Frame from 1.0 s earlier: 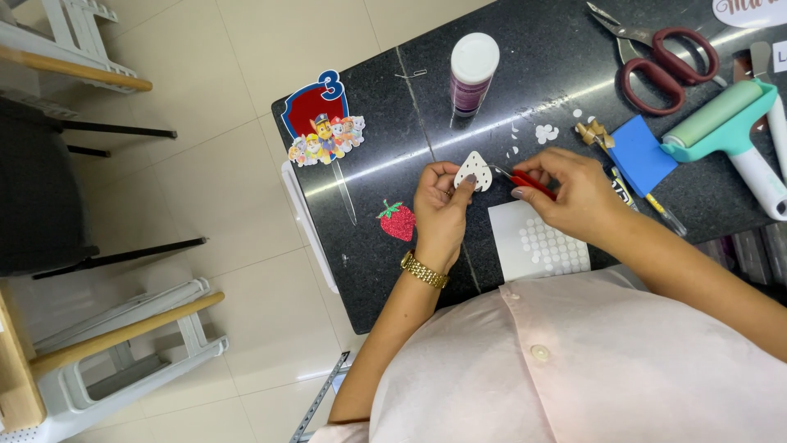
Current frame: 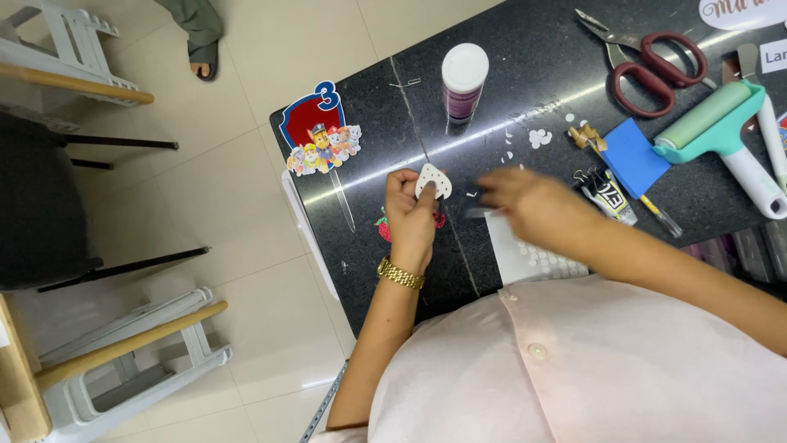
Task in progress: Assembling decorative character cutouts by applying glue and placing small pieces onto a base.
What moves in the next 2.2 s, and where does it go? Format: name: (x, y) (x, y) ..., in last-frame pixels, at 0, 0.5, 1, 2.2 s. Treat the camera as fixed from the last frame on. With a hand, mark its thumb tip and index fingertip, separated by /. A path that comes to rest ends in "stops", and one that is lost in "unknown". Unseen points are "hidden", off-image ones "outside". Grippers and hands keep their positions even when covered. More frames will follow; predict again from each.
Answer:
white strawberry-shaped cutout with holes: (433, 181) (475, 185) (469, 182) (459, 188)
red-handled tweezers: (444, 219) (546, 154) (536, 145) (492, 181)
left hand: (435, 183)/(421, 173) (474, 187)/(466, 167) (469, 181)/(466, 167) (465, 217)/(463, 205)
right hand: (509, 209)/(488, 200) (525, 166)/(511, 151) (524, 170)/(520, 141) (482, 191)/(487, 194)

